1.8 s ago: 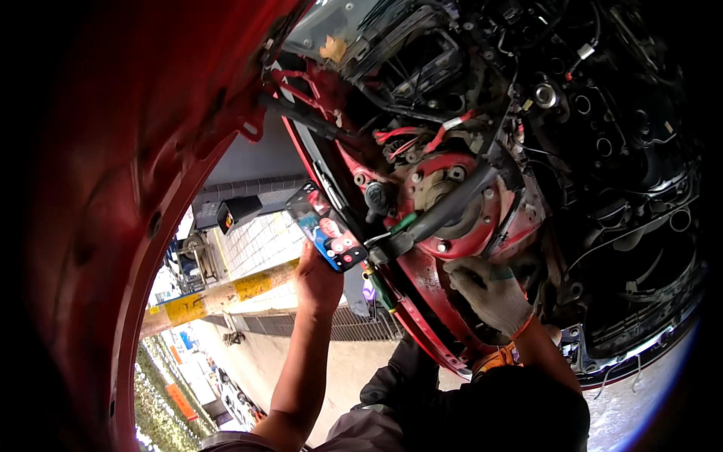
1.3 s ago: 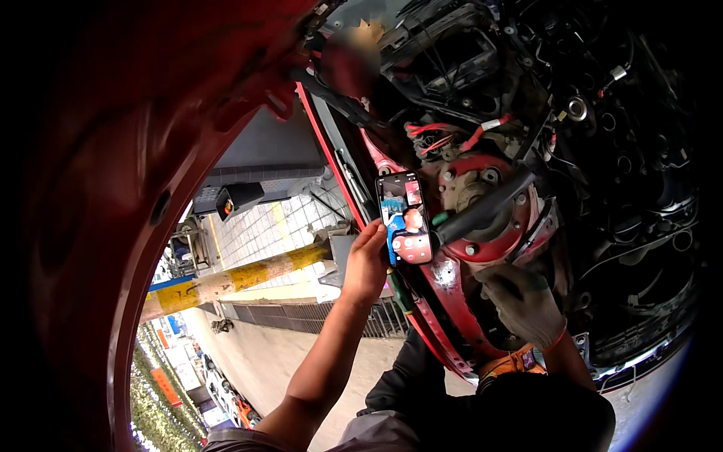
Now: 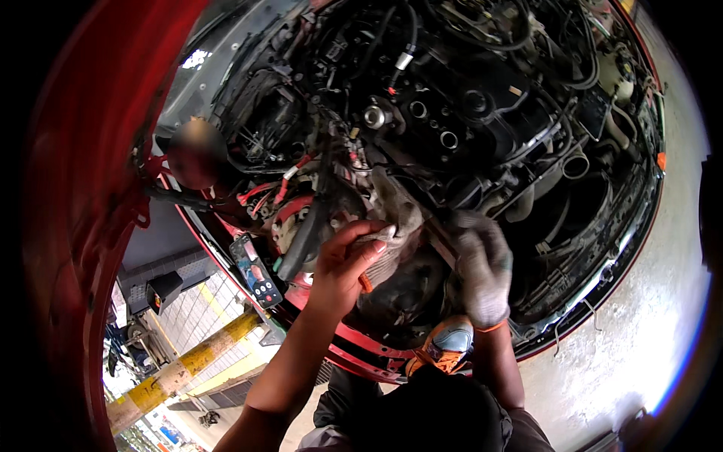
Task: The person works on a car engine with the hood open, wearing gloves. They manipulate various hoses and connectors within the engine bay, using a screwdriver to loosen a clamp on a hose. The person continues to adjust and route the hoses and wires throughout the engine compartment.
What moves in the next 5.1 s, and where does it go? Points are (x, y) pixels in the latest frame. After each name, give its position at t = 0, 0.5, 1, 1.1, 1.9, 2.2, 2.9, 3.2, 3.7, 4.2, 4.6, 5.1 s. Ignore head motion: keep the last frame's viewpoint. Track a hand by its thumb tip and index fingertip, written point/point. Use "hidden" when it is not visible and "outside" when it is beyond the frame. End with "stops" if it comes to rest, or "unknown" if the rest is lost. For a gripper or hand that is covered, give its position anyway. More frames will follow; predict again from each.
left hand: (377, 242)/(384, 227) (402, 259)/(398, 231) (394, 270)/(390, 266) (397, 266)/(396, 288) (435, 241)/(445, 235) (434, 232)/(439, 214) (333, 196)/(405, 161) (324, 188)/(373, 150) (306, 183)/(349, 145) (361, 207)/(357, 167) (355, 159)/(420, 158) (382, 254)/(456, 304)
right hand: (462, 235)/(459, 216) (404, 269)/(411, 249) (413, 248)/(411, 237) (414, 256)/(407, 248) (411, 317)/(402, 285) (403, 305)/(392, 280) (397, 299)/(385, 280) (386, 292)/(392, 273) (391, 276)/(392, 263) (396, 259)/(407, 231) (364, 312)/(369, 297) (383, 308)/(377, 295)

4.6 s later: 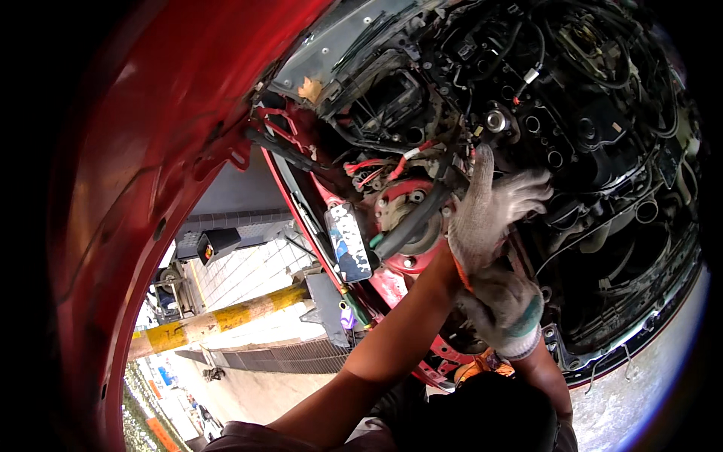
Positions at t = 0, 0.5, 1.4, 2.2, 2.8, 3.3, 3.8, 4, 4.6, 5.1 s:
black cable with white connector: hidden hidden hidden hidden hidden (465, 90) (461, 87) (465, 85) (450, 92) (457, 91)
left hand: (492, 153)/(539, 168) (511, 243)/(567, 298) (491, 262)/(572, 289) (494, 265)/(563, 245) (467, 78)/(452, 66) (473, 85)/(466, 82) (471, 83)/(462, 78) (472, 84)/(462, 80) (453, 93)/(446, 75) (458, 78)/(451, 74)
right hand: (462, 301)/(474, 286) (475, 303)/(473, 289) (462, 302)/(460, 294) (434, 316)/(432, 311) (507, 87)/(505, 81) (451, 47)/(467, 64) (466, 51)/(467, 55) (468, 55)/(471, 60) (469, 91)/(466, 85) (475, 92)/(473, 93)

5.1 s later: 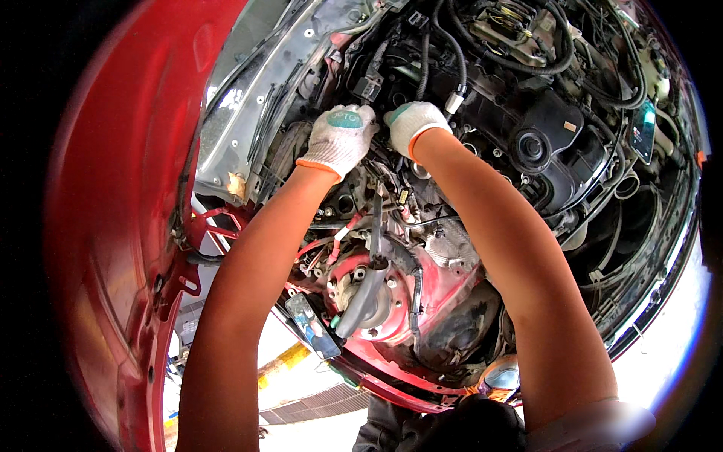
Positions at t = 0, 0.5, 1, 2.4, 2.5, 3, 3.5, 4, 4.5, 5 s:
black cable with white connector: (378, 138) (379, 139) (372, 125) (368, 134) (367, 133) (373, 138) (386, 127) (380, 138) (372, 138) (381, 150)
left hand: (373, 125)/(365, 123) (374, 128)/(365, 118) (372, 130)/(362, 115) (366, 119)/(372, 119) (366, 117)/(372, 117) (371, 121)/(366, 110) (376, 117)/(360, 100) (375, 121)/(372, 102) (362, 118)/(366, 102) (360, 114)/(362, 98)
right hand: (398, 131)/(398, 130) (400, 141)/(401, 139) (382, 126)/(384, 128) (376, 140)/(378, 135) (374, 138)/(377, 134) (380, 95)/(393, 107) (364, 88)/(387, 98) (391, 136)/(398, 132) (380, 115)/(389, 115) (396, 148)/(395, 141)

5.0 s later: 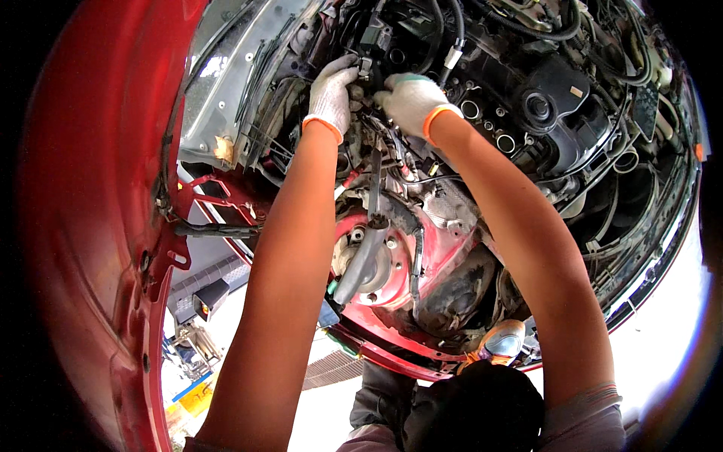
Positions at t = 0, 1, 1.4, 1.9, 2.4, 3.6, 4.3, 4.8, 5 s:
black wiring harness box with metal bracket: (375, 41) (374, 41) (369, 54) (371, 51) (374, 50) hidden (376, 48) (376, 40) (370, 31)
black cable with white connector: (373, 107) (383, 95) (378, 106) (357, 100) (357, 99) hidden (345, 103) (351, 105) (345, 108)
left hand: (351, 71)/(352, 55) (361, 56)/(359, 62) (354, 58)/(363, 64) (356, 75)/(362, 79) (355, 81)/(364, 79) (324, 65)/(331, 72) (353, 73)/(355, 80) (361, 78)/(363, 81) (356, 82)/(360, 83)
right hand: (389, 106)/(388, 98) (385, 78)/(381, 79) (361, 42)/(360, 51) (361, 47)/(368, 52) (363, 39)/(384, 49) (351, 45)/(362, 49) (359, 37)/(383, 39) (371, 30)/(387, 32) (370, 20)/(373, 28)

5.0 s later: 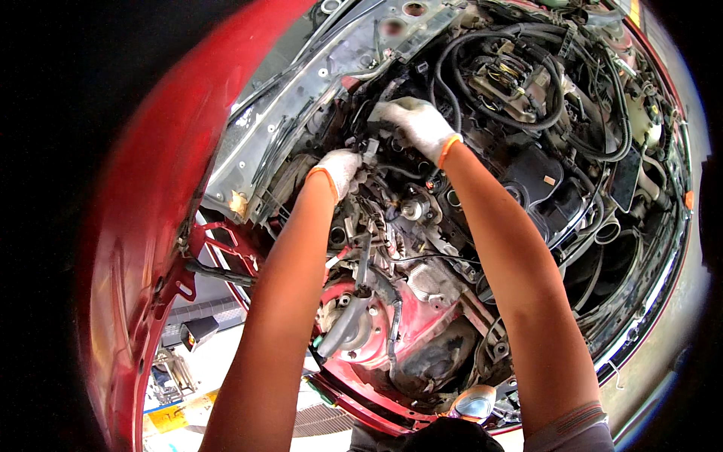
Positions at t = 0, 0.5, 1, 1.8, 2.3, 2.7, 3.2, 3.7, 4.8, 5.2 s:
black wiring harness box with metal bracket: (382, 122) (387, 113) (384, 117) (410, 113) stops
black cable with white connector: (355, 183) (348, 181) (365, 162) (358, 190) (367, 182) (387, 183) (383, 179) stops
black corrugated hose: (400, 171) (400, 171) (409, 169) (423, 165) (420, 164) stops
left hand: (367, 161)/(370, 162) (353, 133)/(354, 133) (360, 133)/(369, 133) (367, 145)/(363, 140) (374, 137)/(364, 121) (386, 131)/(371, 116) (377, 116)/(379, 122) (381, 122)/(379, 131) (375, 137)/(373, 133) (372, 139)/(371, 135)
right hand: (384, 110)/(386, 115) (400, 105)/(394, 111) (398, 153)/(396, 141) (447, 174)/(451, 160) (445, 174)/(450, 161) (447, 174)/(451, 161) (447, 175)/(451, 162) (445, 170)/(450, 156) (451, 160)/(455, 148) (448, 161)/(453, 148)

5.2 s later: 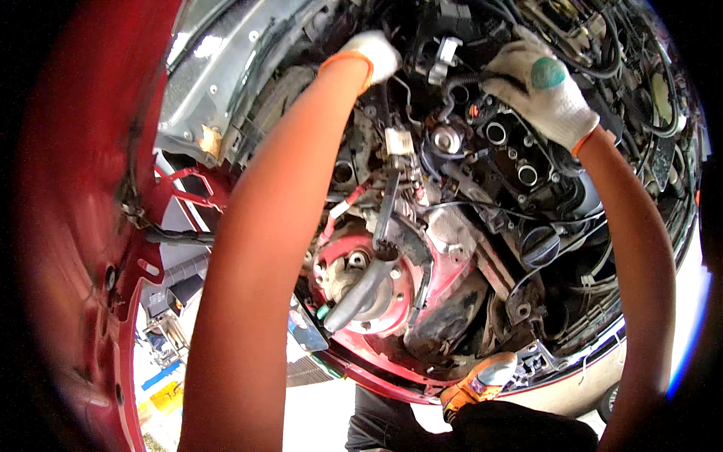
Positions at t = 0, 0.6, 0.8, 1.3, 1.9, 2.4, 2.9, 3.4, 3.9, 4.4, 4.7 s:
black cable with white connector: (386, 104) (373, 130) hidden hidden hidden hidden hidden hidden hidden hidden hidden
black corrugated hose: (462, 79) (464, 82) (462, 82) (461, 79) (458, 78) (463, 78) (458, 76) (424, 82) (419, 78) (417, 77) (443, 71)
left hand: (377, 58)/(375, 55) (382, 94)/(394, 92) (393, 105)/(408, 96) (396, 116)/(407, 104) (392, 108)/(388, 107) (399, 121)/(395, 118) (407, 125)/(403, 116) (407, 124)/(386, 124) (396, 122)/(378, 121) (386, 118)/(381, 117) (395, 113)/(393, 111)
right hand: (492, 87)/(497, 74) (493, 90)/(498, 75) (493, 88)/(496, 74) (493, 85)/(496, 68) (490, 87)/(493, 69) (494, 85)/(499, 67) (483, 81)/(486, 63) (440, 107)/(432, 95) (425, 110)/(430, 84) (424, 101)/(431, 66) (425, 129)/(434, 116)

